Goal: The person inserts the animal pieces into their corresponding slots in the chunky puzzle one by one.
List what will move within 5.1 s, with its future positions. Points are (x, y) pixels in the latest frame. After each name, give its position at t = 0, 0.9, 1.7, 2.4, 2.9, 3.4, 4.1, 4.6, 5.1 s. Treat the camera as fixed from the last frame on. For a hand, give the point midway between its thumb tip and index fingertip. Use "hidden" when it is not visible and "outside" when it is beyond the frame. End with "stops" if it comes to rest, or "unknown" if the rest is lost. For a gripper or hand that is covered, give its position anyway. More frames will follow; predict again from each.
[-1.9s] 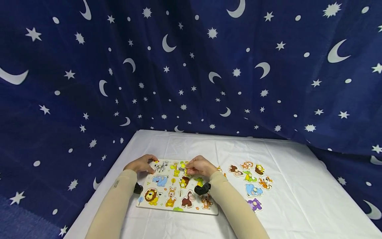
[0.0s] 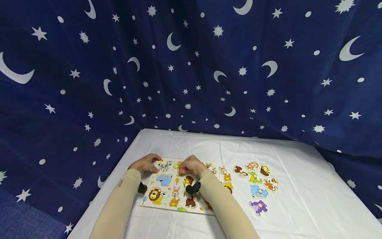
right hand: (182, 169) (182, 169) (185, 171) (192, 170) (199, 171) (206, 170) (221, 171) (226, 178) (228, 190)

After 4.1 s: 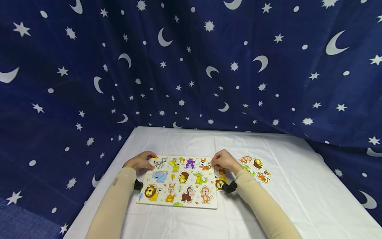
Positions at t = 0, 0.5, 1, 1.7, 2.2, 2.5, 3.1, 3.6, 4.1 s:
right hand: (216, 165) (220, 172) (223, 183) (227, 186) (228, 186) (229, 186) (230, 188) (229, 188) (229, 183)

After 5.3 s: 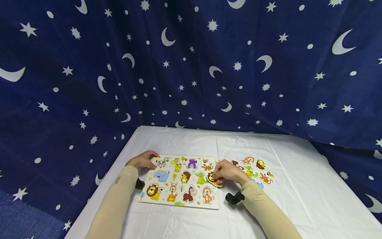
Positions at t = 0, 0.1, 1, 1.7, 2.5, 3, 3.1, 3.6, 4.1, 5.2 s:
lion puzzle piece: (215, 179) (213, 178) (200, 179) (190, 179) (179, 183) (174, 185) (172, 185) (165, 189) (160, 190) (154, 192)
right hand: (218, 181) (217, 181) (202, 181) (193, 183) (180, 185) (175, 187) (174, 187) (165, 190) (160, 191) (154, 194)

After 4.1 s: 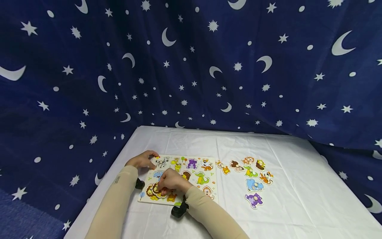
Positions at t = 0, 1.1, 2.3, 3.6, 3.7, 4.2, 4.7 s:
right hand: (160, 191) (153, 194) (180, 181) (226, 168) stops

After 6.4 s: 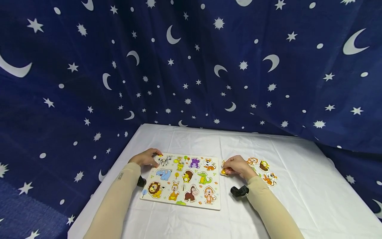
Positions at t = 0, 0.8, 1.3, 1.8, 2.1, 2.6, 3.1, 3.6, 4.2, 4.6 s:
orange kangaroo puzzle piece: (225, 169) (218, 170) (215, 173) (211, 175) (208, 176) (204, 177) (200, 179) (195, 182) (191, 184) (188, 185)
right hand: (228, 169) (222, 170) (218, 172) (214, 175) (211, 176) (207, 177) (203, 180) (198, 182) (193, 184) (190, 186)

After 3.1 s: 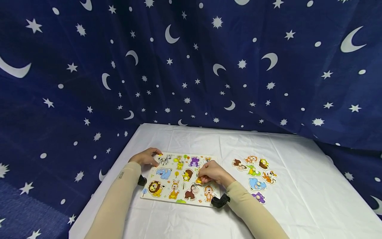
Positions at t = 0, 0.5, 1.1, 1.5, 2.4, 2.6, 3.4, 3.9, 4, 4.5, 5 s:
orange kangaroo puzzle piece: (200, 178) (196, 181) (191, 182) (188, 184) (179, 188) (177, 188) (174, 191) stops
right hand: (203, 178) (198, 181) (194, 183) (190, 185) (181, 187) (180, 188) (176, 191) stops

